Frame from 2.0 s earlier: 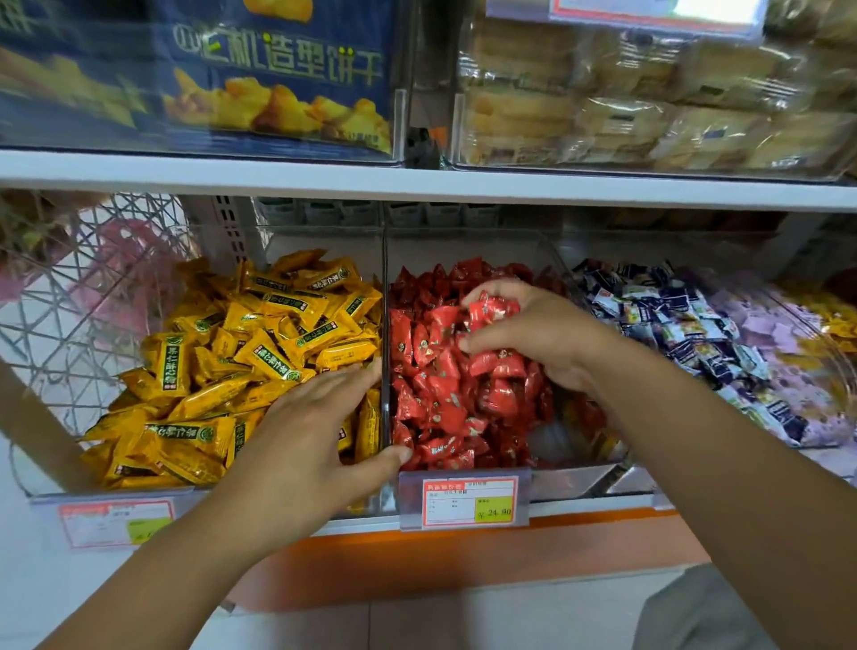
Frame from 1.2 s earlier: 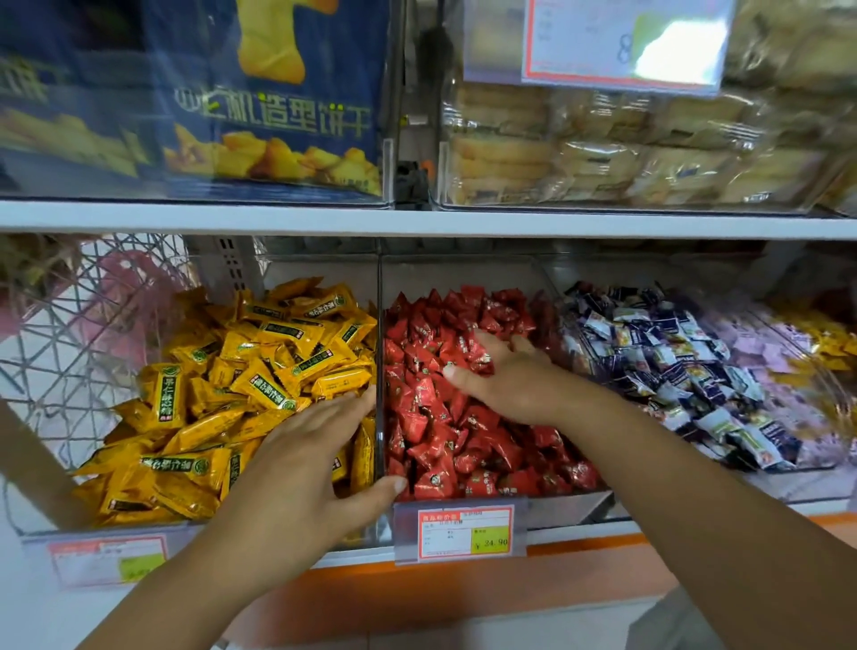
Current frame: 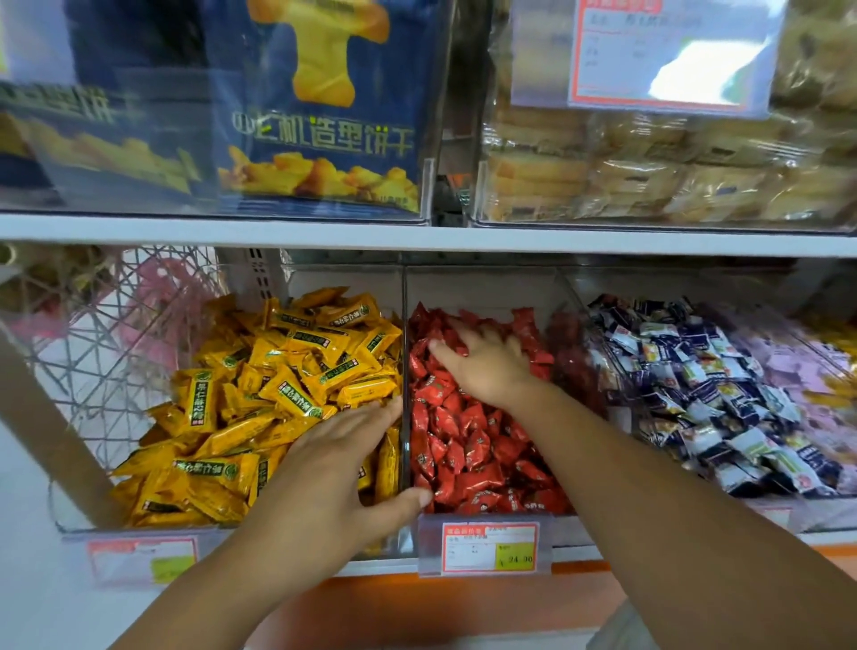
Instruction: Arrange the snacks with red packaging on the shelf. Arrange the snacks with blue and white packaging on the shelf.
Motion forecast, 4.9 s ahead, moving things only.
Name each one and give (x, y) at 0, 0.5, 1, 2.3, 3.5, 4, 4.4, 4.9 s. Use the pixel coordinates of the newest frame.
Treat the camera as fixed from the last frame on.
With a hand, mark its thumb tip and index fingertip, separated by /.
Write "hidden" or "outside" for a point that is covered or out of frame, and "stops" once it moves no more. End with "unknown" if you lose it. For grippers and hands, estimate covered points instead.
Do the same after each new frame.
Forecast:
yellow wrapped snack bar: hidden hidden hidden hidden hidden (676, 430) (632, 421) (620, 434)
left hand: (426, 505)/(409, 384) (433, 495)/(412, 386) (451, 448)/(398, 335) (667, 516)/(635, 447) (663, 503)/(636, 469) (738, 474)/(679, 357) (700, 454)/(654, 388) (688, 466)/(628, 366)
right hand: (430, 339)/(451, 314) (430, 461)/(418, 375) (490, 434)/(482, 362) (678, 439)/(678, 434) (637, 457)/(626, 455) (673, 413)/(664, 396) (658, 475)/(624, 410) (681, 420)/(662, 389)

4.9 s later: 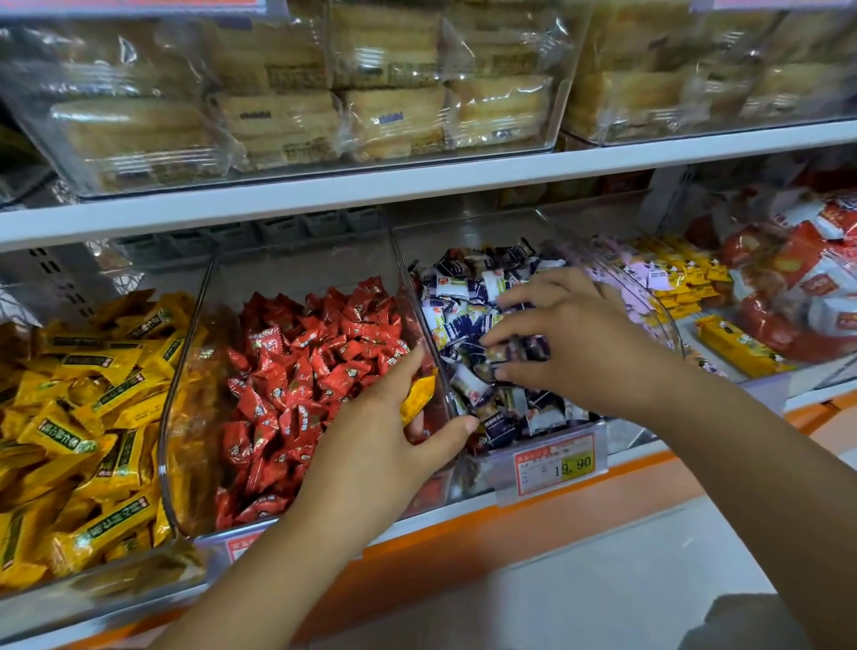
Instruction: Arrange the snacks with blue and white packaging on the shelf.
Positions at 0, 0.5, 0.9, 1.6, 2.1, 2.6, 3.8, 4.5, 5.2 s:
yellow wrapped snack bar: (418, 398) (417, 405) (417, 406) (420, 407) (419, 407) (417, 409) (386, 382) (413, 427) (422, 443)
yellow wrapped snack bar: hidden hidden hidden hidden hidden hidden (476, 337) (405, 409) (413, 423)
red wrapped candy: hidden hidden hidden hidden hidden hidden hidden (493, 412) (475, 389)
left hand: (476, 419)/(428, 325) (473, 421)/(426, 332) (473, 421)/(427, 334) (474, 421)/(425, 331) (474, 419)/(423, 329) (473, 423)/(428, 328) (412, 360)/(430, 361) (486, 436)/(436, 413) (480, 442)/(431, 426)
right hand: (489, 368)/(473, 341) (448, 395)/(428, 352) (450, 403)/(438, 377) (465, 324)/(463, 310) (443, 309)/(428, 300) (491, 377)/(465, 363) (494, 314)/(490, 322) (475, 438)/(452, 397) (469, 385)/(464, 386)

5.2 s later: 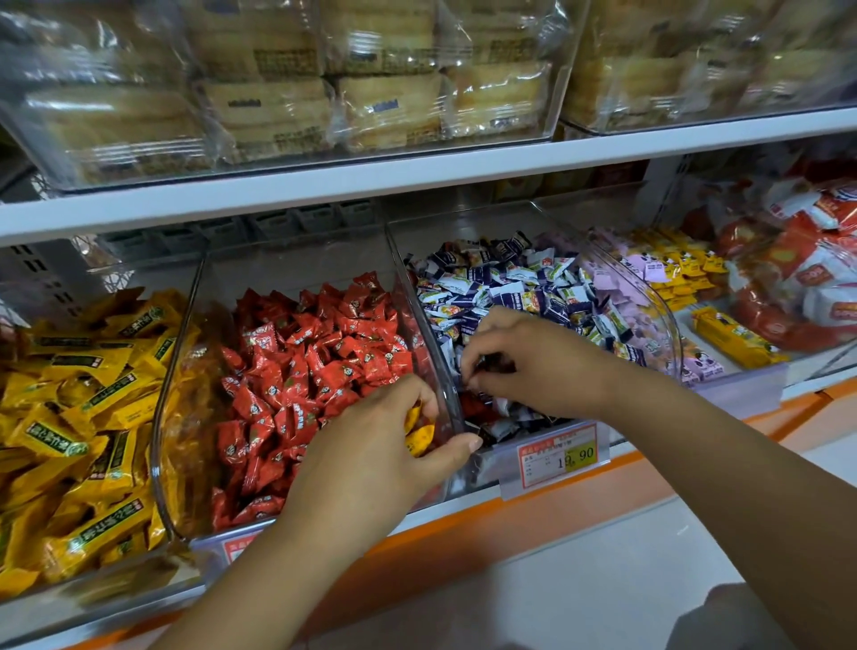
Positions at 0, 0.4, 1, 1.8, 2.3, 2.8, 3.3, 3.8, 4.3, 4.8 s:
yellow wrapped snack bar: (420, 440) (423, 438) (426, 438) (435, 435) (434, 437) (432, 438) (431, 440) (430, 440) (431, 440) (416, 415)
yellow wrapped snack bar: (411, 420) (413, 418) (418, 418) (426, 418) (425, 419) (423, 421) (423, 422) (422, 422) (421, 423) (401, 400)
red wrapped candy: (474, 385) (450, 332) hidden hidden hidden hidden hidden hidden hidden hidden
red wrapped candy: hidden hidden hidden hidden hidden hidden (498, 360) (523, 355) (515, 361) (555, 315)
pair of yellow wrapped snack bars: hidden hidden hidden hidden hidden hidden hidden (513, 371) (513, 371) (508, 344)
left hand: (479, 438)/(429, 422) (490, 437)/(425, 422) (488, 434)/(425, 421) (489, 422)/(437, 422) (486, 426)/(437, 424) (486, 429)/(437, 431) (483, 428)/(435, 430) (481, 430)/(435, 432) (483, 431)/(436, 432) (469, 412)/(435, 403)
right hand: (466, 380)/(462, 381) (435, 316)/(429, 316) (433, 278)/(426, 276) (436, 352)/(426, 274) (491, 378)/(459, 367) (501, 370)/(457, 357) (507, 358)/(469, 349) (514, 376)/(487, 350) (502, 373)/(477, 349) (511, 339)/(498, 316)

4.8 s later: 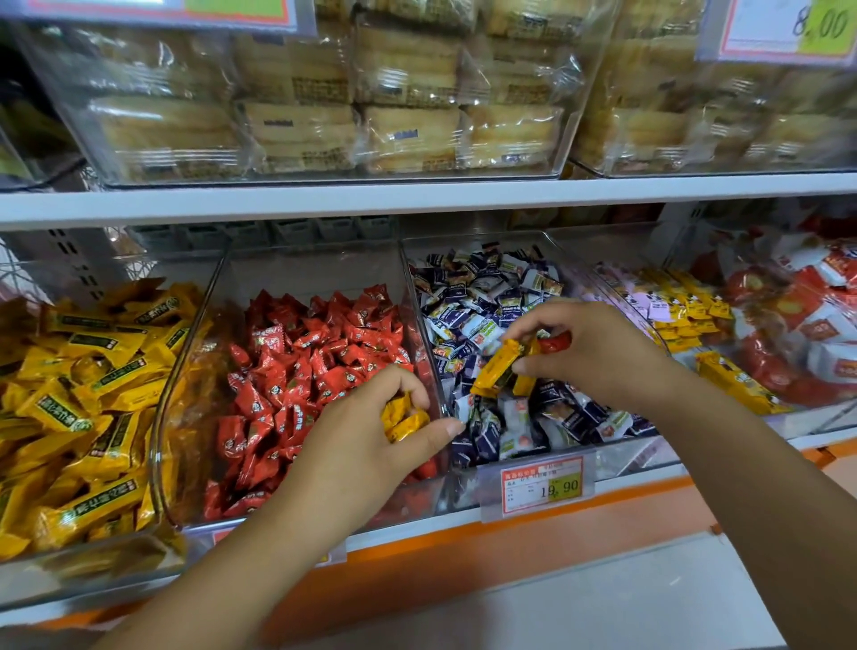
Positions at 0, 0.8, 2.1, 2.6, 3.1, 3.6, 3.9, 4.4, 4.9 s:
yellow wrapped snack bar: (408, 426) (401, 381) hidden hidden hidden hidden hidden hidden hidden
yellow wrapped snack bar: (395, 410) (410, 362) hidden hidden hidden hidden hidden hidden hidden
red wrapped candy: (554, 343) (511, 337) hidden hidden hidden hidden hidden hidden hidden
pair of yellow wrapped snack bars: (506, 367) (450, 360) (112, 325) hidden hidden hidden hidden hidden hidden
left hand: (460, 428)/(428, 417) (459, 371)/(455, 304) (124, 330)/(93, 295) (146, 327)/(162, 299) (480, 453)/(433, 400) (480, 460)/(434, 342) (480, 459)/(434, 337) (479, 459)/(437, 344) (474, 460)/(434, 345)
right hand: (509, 362)/(499, 338) (458, 353)/(440, 324) (349, 349)/(318, 320) (376, 335)/(339, 318) (466, 459)/(439, 411) (504, 365)/(493, 347) (472, 458)/(431, 403) (457, 464)/(430, 393) (450, 471)/(426, 421)

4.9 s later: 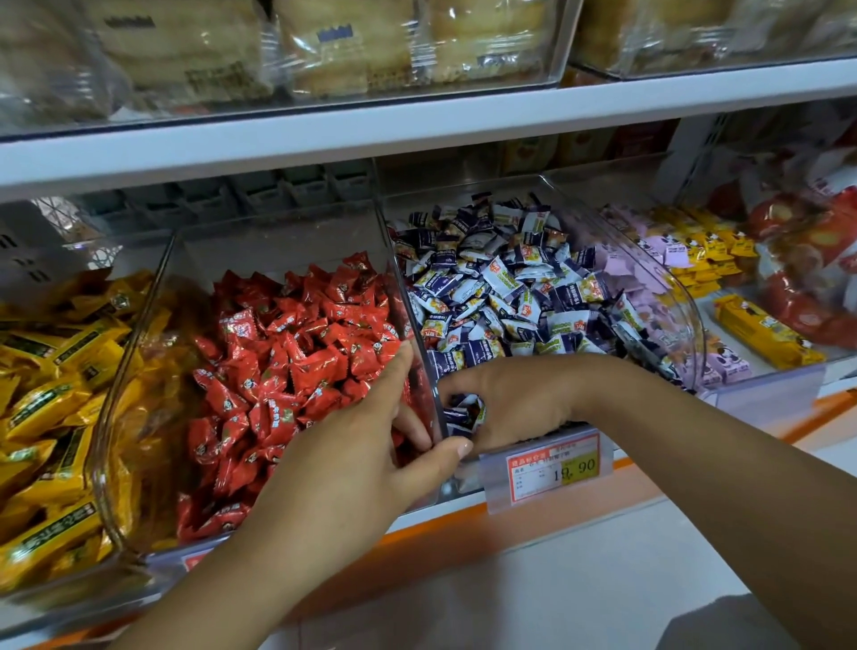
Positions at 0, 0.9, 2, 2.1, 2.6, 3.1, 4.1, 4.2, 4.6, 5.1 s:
yellow wrapped snack bar: hidden hidden (491, 360) (491, 360) (473, 351) (424, 367) (349, 377) (351, 372) (340, 368) outside
yellow wrapped snack bar: hidden hidden (537, 343) (537, 343) (537, 343) (537, 343) (411, 354) (406, 349) (386, 356) (108, 379)
yellow wrapped snack bar: hidden hidden (539, 278) (539, 278) (539, 278) (534, 285) (529, 294) (530, 296) (490, 287) (289, 284)
yellow wrapped snack bar: hidden hidden (484, 278) (484, 278) (484, 278) (484, 278) (484, 278) (484, 278) (469, 297) (359, 279)
left hand: (473, 456)/(419, 321) (476, 452)/(424, 322) (476, 454)/(412, 312) (476, 454)/(412, 314) (473, 460)/(413, 315) (466, 387)/(450, 345) (427, 379)/(407, 349) (413, 365)/(403, 340) (394, 365)/(397, 325) (164, 392)/(145, 343)
right hand: (450, 457)/(421, 402) (448, 446)/(416, 378) (551, 271)/(534, 249) (555, 268)/(531, 253) (471, 353)/(457, 323) (446, 355)/(437, 337) (530, 291)/(492, 267) (540, 300)/(526, 274) (488, 305)/(482, 274) (327, 316)/(330, 279)

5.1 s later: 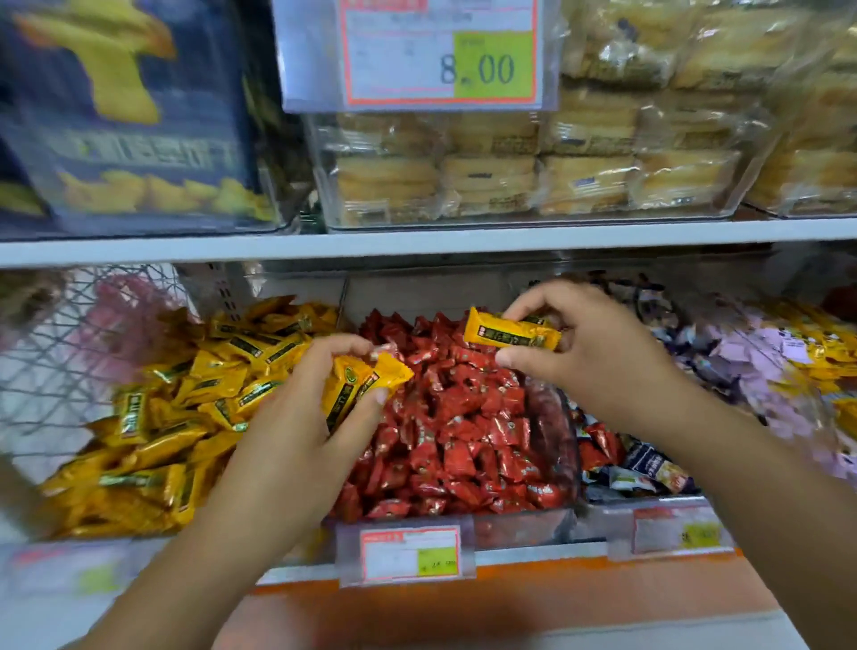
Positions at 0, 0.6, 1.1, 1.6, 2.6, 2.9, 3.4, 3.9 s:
red wrapped candies: (599, 446) (599, 446) (599, 446) (594, 450) (641, 395) (609, 438) (580, 328) hidden
red wrapped candy: hidden hidden hidden hidden hidden hidden (520, 342) (507, 382)
left hand: (387, 396)/(381, 358) (223, 384)/(208, 322) (525, 426)/(521, 375) (613, 483)/(560, 368) (605, 483)/(557, 370) (606, 484)/(557, 372) (599, 478)/(548, 374) (595, 477)/(547, 376)
right hand: (492, 358)/(505, 330) (288, 375)/(279, 321) (649, 361)/(626, 356) (574, 469)/(561, 412) (604, 407)/(603, 404) (568, 452)/(571, 447) (530, 331)/(533, 337) (532, 333)/(518, 324)

